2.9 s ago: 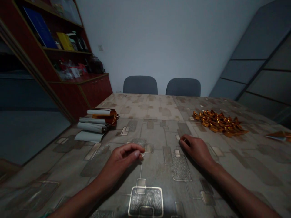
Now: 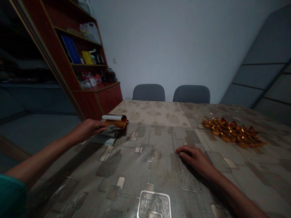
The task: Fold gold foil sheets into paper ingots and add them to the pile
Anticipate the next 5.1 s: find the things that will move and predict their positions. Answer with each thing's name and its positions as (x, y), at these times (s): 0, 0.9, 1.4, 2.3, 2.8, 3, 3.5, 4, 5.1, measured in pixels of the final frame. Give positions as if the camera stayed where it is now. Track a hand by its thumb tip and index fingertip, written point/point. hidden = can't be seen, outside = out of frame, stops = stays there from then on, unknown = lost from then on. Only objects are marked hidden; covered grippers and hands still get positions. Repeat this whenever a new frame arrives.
gold foil sheet with white back: (110, 125) (169, 158) (172, 150) (169, 169) (171, 171) (172, 176) (170, 172) (172, 168) (171, 167)
left hand: (111, 127)/(105, 126) (165, 173)/(165, 176) (159, 164)/(163, 163) (160, 179)/(164, 182) (158, 175)/(162, 176) (157, 174)/(161, 178) (161, 172)/(164, 173) (159, 175)/(160, 175) (158, 165)/(164, 161)
right hand: (180, 153)/(176, 153) (177, 151)/(169, 144) (183, 156)/(176, 149) (179, 183)/(175, 188) (184, 190)/(175, 178) (187, 179)/(174, 174) (183, 187)/(176, 189) (186, 173)/(187, 179) (183, 166)/(187, 169)

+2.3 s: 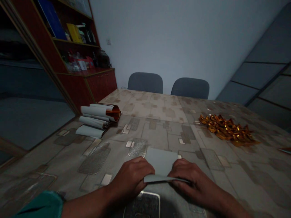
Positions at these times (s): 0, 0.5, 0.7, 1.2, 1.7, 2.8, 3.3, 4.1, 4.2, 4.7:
gold foil sheet with white back: (161, 167) (163, 168) (164, 174) (163, 169) (165, 165) (164, 163) (165, 163) (167, 161) stops
left hand: (152, 177)/(155, 180) (150, 172)/(153, 173) (148, 171)/(152, 176) (152, 170)/(156, 170) (151, 172)/(151, 172) (150, 162)/(156, 157) (157, 205)/(169, 170) (154, 205)/(167, 172) stops
right hand: (172, 182)/(166, 187) (176, 188)/(167, 176) (179, 177)/(167, 172) (175, 185)/(167, 186) (179, 171)/(180, 177) (176, 162)/(180, 166) (176, 161)/(181, 165) (182, 157)/(179, 149) (175, 170)/(169, 159) (171, 190)/(167, 171)

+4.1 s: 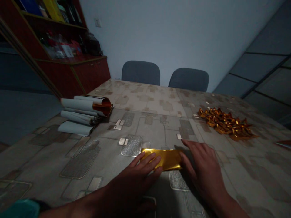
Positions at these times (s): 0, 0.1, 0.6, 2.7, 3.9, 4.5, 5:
gold foil sheet with white back: (164, 159) (163, 159) (163, 158) (160, 157) (164, 154) (166, 144) (157, 158)
left hand: (149, 205)/(164, 170) (150, 206)/(165, 171) (148, 208)/(164, 170) (145, 156)/(148, 156) (142, 152)/(147, 151) (143, 146)/(145, 146) (153, 176)/(159, 167)
right hand: (180, 155)/(177, 146) (173, 170)/(166, 158) (167, 190)/(164, 169) unknown

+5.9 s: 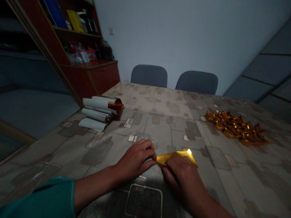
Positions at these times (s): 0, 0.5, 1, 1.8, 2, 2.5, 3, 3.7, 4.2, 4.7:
gold foil sheet with white back: (175, 157) (172, 157) (171, 157) (169, 158) (169, 158) (168, 157) (169, 160) (176, 160) (171, 158) (171, 161)
left hand: (155, 162)/(155, 162) (156, 158)/(154, 158) (154, 156)/(154, 157) (153, 155)/(153, 156) (154, 154)/(157, 156) (157, 185)/(167, 167) (155, 183)/(165, 166) (154, 180)/(169, 171) (156, 183)/(168, 170) (158, 169)/(164, 167)
right hand: (165, 168)/(166, 174) (168, 160)/(171, 171) (166, 157)/(172, 166) (168, 156)/(171, 162) (168, 155)/(171, 161) (169, 158)/(171, 162) (173, 164)/(172, 166) (176, 182)/(168, 175) (171, 167)/(166, 162) (181, 156)/(175, 152)

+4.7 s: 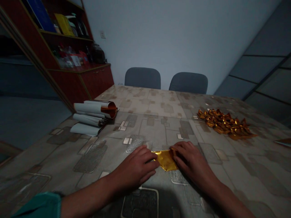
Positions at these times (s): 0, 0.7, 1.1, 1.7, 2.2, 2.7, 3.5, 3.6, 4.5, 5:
gold foil sheet with white back: (166, 160) (170, 166) (166, 159) (163, 163) (160, 187) (155, 172) (155, 164) stops
left hand: (154, 170)/(160, 167) (161, 161)/(166, 153) (158, 158)/(163, 148) (155, 147)/(149, 135) (157, 163)/(161, 145) (163, 157)/(171, 141) (141, 185)/(142, 190) (140, 184)/(141, 190) (148, 180)/(144, 184) (148, 184)/(154, 185)
right hand: (176, 155)/(170, 151) (177, 164)/(177, 163) (173, 161)/(174, 165) (173, 168)/(166, 152) (168, 170)/(159, 159) (156, 186)/(154, 184) (156, 178)/(158, 182) (157, 174)/(160, 181) (158, 171)/(159, 176) (156, 172)/(157, 170)

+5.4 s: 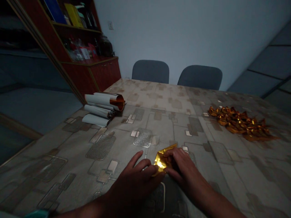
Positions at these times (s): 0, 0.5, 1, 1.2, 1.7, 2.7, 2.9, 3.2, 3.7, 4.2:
gold foil sheet with white back: (161, 160) (162, 161) (161, 162) (161, 161) (166, 159) (164, 161) (164, 161) (166, 160) (165, 161) (166, 166)
left hand: (152, 178)/(164, 175) (144, 185)/(159, 178) (134, 205)/(156, 181) (142, 194)/(154, 182) (162, 168)/(161, 169) (161, 170)/(166, 158) (160, 170)/(165, 158) (160, 170)/(164, 159) (160, 171)/(161, 161) (159, 170)/(164, 157)
right hand: (166, 167)/(163, 161) (168, 168)/(166, 166) (167, 168)/(164, 169) (167, 172)/(163, 172) (169, 161)/(162, 156) (165, 163)/(162, 152) (167, 162)/(165, 150) (177, 153)/(175, 144) (171, 178)/(170, 180) (172, 159)/(170, 158)

